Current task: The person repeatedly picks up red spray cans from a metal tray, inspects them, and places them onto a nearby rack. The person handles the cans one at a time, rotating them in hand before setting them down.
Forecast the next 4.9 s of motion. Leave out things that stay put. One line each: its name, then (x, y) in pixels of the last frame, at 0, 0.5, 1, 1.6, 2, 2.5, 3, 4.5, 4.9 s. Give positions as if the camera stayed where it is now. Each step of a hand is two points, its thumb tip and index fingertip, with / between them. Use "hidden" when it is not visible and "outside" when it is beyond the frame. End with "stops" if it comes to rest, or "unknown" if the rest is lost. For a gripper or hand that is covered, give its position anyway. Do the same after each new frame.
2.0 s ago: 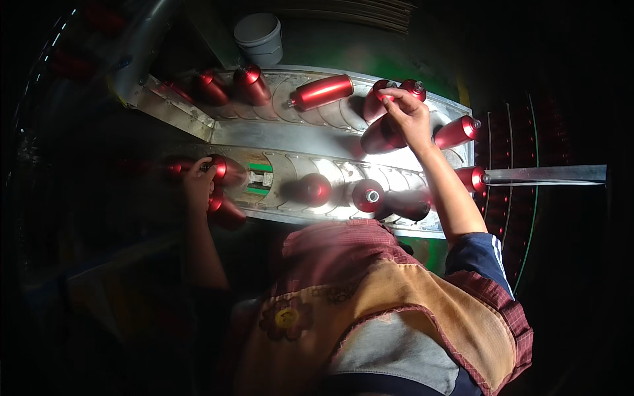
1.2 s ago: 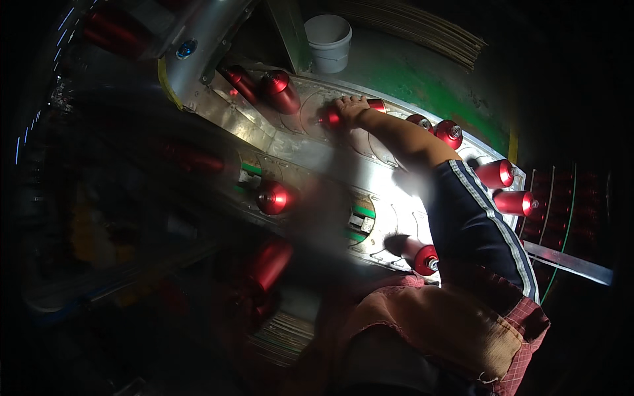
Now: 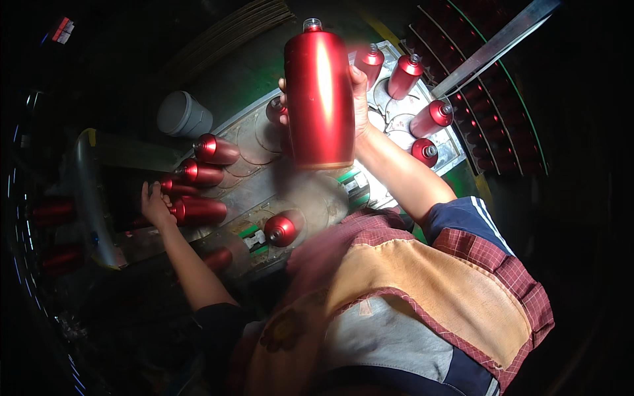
red metal bottle: (319, 99) (380, 123) (352, 115) (529, 131) (282, 129) (184, 170) (176, 199) (191, 161) (194, 172)
red metal bottle: (198, 211) (313, 188) (295, 183) hidden hidden hidden hidden hidden hidden
left hand: (157, 183)/(147, 179) (271, 161)/(268, 146) (328, 141)/(329, 135) (451, 198)/(455, 156) (260, 210)/(284, 172) (243, 240)/(191, 209) (202, 237)/(198, 201) (210, 209)/(200, 181) (211, 214)/(205, 186)
right hand: (354, 64)/(294, 69) (415, 99)/(358, 88) (387, 96)/(334, 86) (520, 108)/(471, 87) (330, 118)/(279, 138) (209, 136)/(209, 125) (198, 155)/(190, 152) (203, 123)/(195, 136) (211, 123)/(200, 142)

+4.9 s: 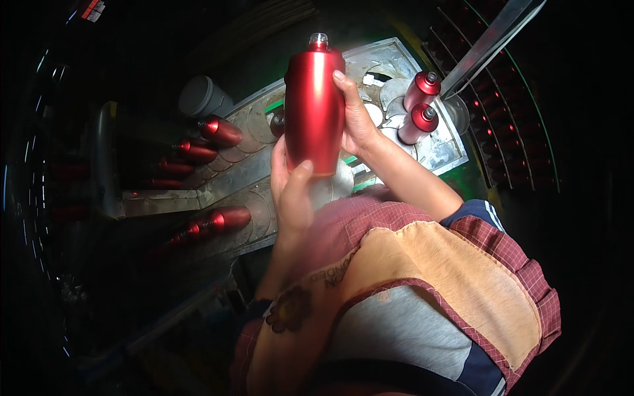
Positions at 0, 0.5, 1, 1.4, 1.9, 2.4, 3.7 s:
red metal bottle: (315, 112) (308, 122) (309, 123) (308, 121) (317, 129) (319, 121) (285, 138)
left hand: (306, 162)/(297, 130) (296, 166)/(291, 138) (300, 180)/(297, 145) (299, 174)/(296, 148) (316, 186)/(264, 151) (303, 185)/(279, 147) (280, 199)/(243, 164)
right hand: (339, 71)/(305, 84) (328, 85)/(302, 85) (329, 95)/(302, 88) (331, 85)/(303, 90) (362, 71)/(334, 74) (366, 63)/(331, 63) (326, 72)/(291, 71)

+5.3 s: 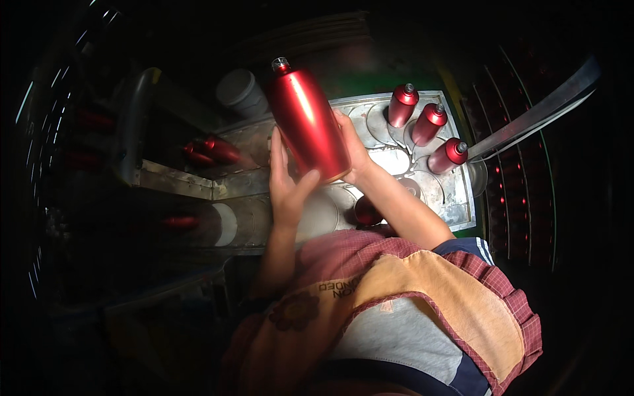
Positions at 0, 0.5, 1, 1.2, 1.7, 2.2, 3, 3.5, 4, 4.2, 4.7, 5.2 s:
red metal bottle: (308, 123) (303, 156) (284, 161) (271, 153) (276, 172) (275, 169) (274, 177) (276, 180) (229, 233) (236, 267) (191, 312) outside
red metal bottle: (317, 150) (317, 150) (317, 150) (317, 150) (317, 150) (317, 150) (317, 150) (317, 150) (317, 150) (315, 163) (302, 260) hidden
left hand: (319, 171)/(280, 126) (270, 159)/(280, 136) (244, 146)/(266, 132) (238, 139)/(254, 129) (262, 193)/(239, 142) (232, 151)/(244, 126) (229, 145)/(245, 136) (233, 143)/(245, 142) (181, 213)/(198, 204) (185, 259)/(197, 248) (153, 293)/(164, 285) (139, 366)/(155, 355)
right hand: (336, 108)/(300, 116) (331, 136)/(296, 147) (308, 144)/(285, 153) (302, 150)/(283, 155) (314, 163)/(285, 167) (304, 163)/(271, 184) (307, 173)/(282, 185) (310, 174)/(284, 189) (262, 207)/(265, 194) (294, 175)/(303, 152) (310, 254)/(306, 240) outside

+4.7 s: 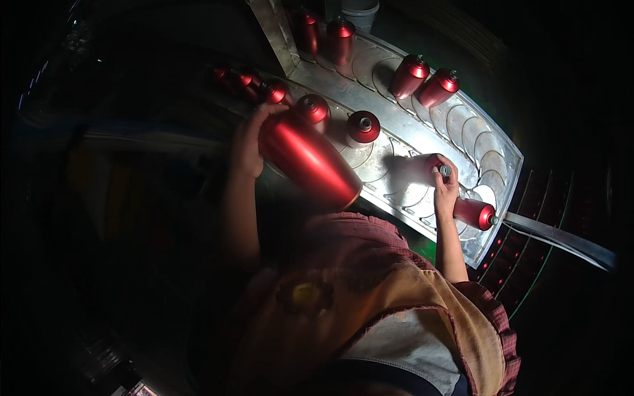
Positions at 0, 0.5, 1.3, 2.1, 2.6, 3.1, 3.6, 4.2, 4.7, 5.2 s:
red metal bottle: (309, 158) outside hidden outside outside outside (85, 304) (66, 234) (86, 327) hidden
red metal bottle: (424, 170) (473, 136) stops
left hand: (261, 108)/(282, 107) (289, 236)/(318, 211) (88, 356)/(114, 345) outside (192, 367)/(227, 350) (160, 378)/(180, 368) (86, 278)/(87, 274) (72, 217)/(71, 217) (136, 334)/(147, 339) outside
right hand: (435, 170)/(439, 158) (424, 342)/(448, 289) outside outside outside/(297, 377) outside/(264, 377) (177, 333)/(181, 327) (107, 268)/(112, 265) outside outside

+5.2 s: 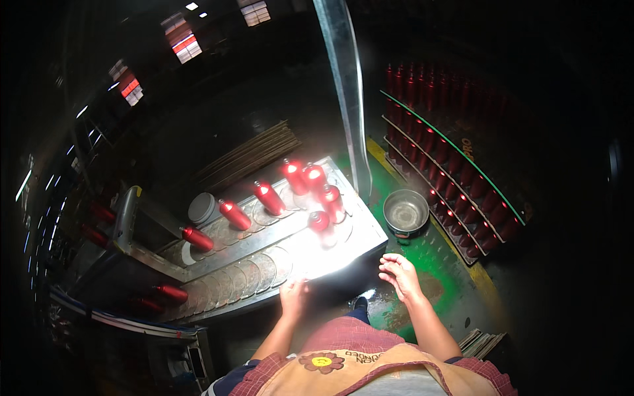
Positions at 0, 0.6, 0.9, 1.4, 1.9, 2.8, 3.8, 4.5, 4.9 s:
red metal bottle: hidden hidden hidden (440, 36) (429, 43) (420, 85) (404, 116) (456, 83) (449, 87)
red metal bottle: hidden hidden hidden (458, 43) (450, 47) (451, 89) (443, 114) (478, 87) (477, 97)
left hand: (302, 273)/(310, 277) (431, 93)/(433, 96) (442, 77)/(444, 80) (441, 43)/(437, 38) (435, 43)/(434, 39) (418, 59)/(419, 62) (424, 78)/(422, 83) (453, 44)/(453, 42) (446, 37)/(445, 33)
right hand: (388, 260)/(386, 255) (496, 124)/(495, 125) (499, 97)/(498, 98) (464, 47)/(463, 42) (449, 45)/(448, 41) (451, 61)/(447, 62) (440, 69)/(436, 72) (467, 52)/(465, 48) (486, 49)/(487, 46)

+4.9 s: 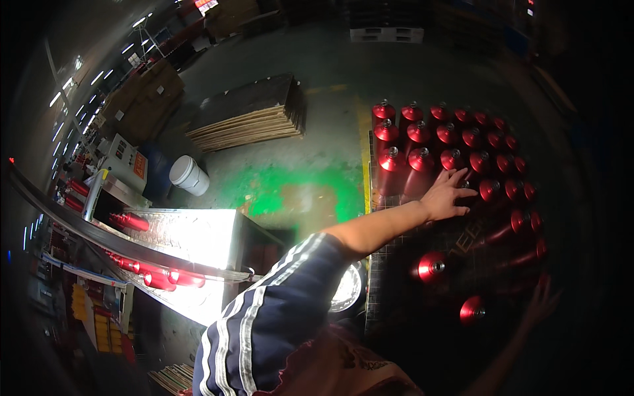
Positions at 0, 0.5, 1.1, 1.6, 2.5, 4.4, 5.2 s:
red metal bottle: (429, 267) (429, 267) (429, 267) (429, 267) (429, 267) (259, 388) (208, 297)
red metal bottle: (468, 310) (468, 310) (468, 310) (468, 310) (468, 310) outside (245, 327)
red metal bottle: (454, 190) (451, 183) (319, 255) (295, 251) (368, 245) hidden (186, 301)
red metal bottle: (530, 284) (543, 260) (400, 350) (305, 306) (431, 352) outside (160, 287)
left hand: (464, 213)/(475, 195) (484, 203)/(491, 189) (335, 238)/(347, 239) (282, 259)/(296, 270) (377, 264)/(385, 250) (172, 363)/(180, 364) (164, 268)/(167, 265)
right hand: (543, 287)/(554, 280) (543, 262)/(551, 253) (427, 349)/(415, 335) (306, 307)/(302, 293) (426, 353)/(440, 345) outside (176, 287)/(180, 284)

